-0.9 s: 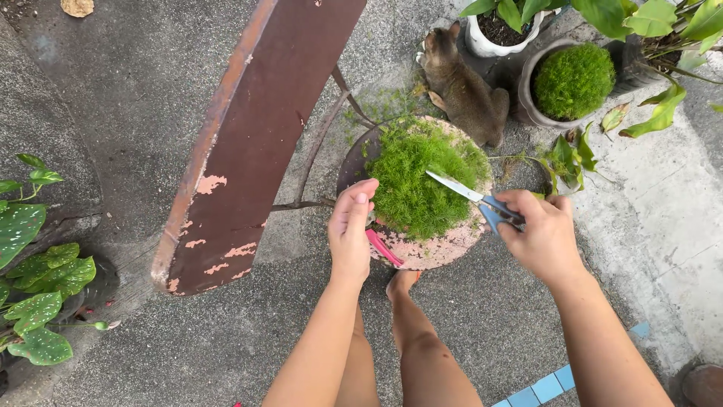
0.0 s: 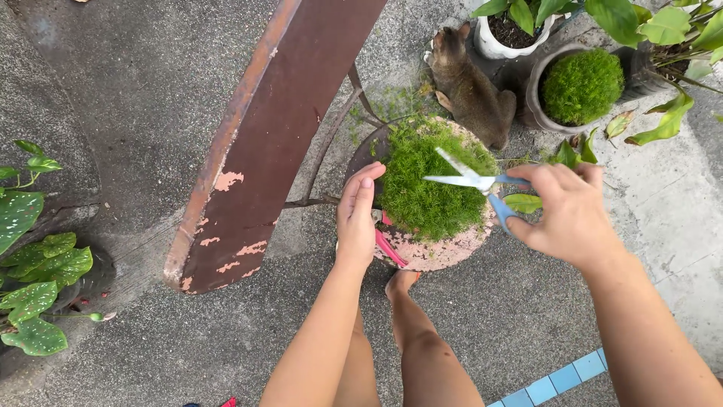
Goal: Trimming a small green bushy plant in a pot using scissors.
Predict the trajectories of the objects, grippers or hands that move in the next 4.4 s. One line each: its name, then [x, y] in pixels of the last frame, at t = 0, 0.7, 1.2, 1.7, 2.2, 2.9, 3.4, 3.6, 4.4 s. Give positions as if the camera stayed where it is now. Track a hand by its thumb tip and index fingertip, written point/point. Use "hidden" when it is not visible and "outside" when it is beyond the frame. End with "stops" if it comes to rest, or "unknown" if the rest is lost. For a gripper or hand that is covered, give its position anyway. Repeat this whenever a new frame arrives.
blue-handled scissors: [483, 184] [464, 193] [520, 221] [505, 218] [497, 216] [487, 233] [492, 219] [510, 189] [478, 179]
left hand: [367, 179]/[383, 169] [367, 179]/[385, 168] [368, 179]/[385, 168] [369, 178]/[386, 169] [371, 177]/[389, 168] [368, 178]/[386, 168] [394, 181]/[399, 159] [412, 165]/[411, 141] [377, 150]/[398, 132]
right hand: [506, 216]/[512, 177] [499, 212]/[494, 186] [520, 257]/[551, 217] [522, 243]/[529, 226] [520, 237]/[522, 221] [515, 244]/[510, 239] [492, 248]/[515, 223] [508, 227]/[530, 202] [499, 198]/[496, 181]

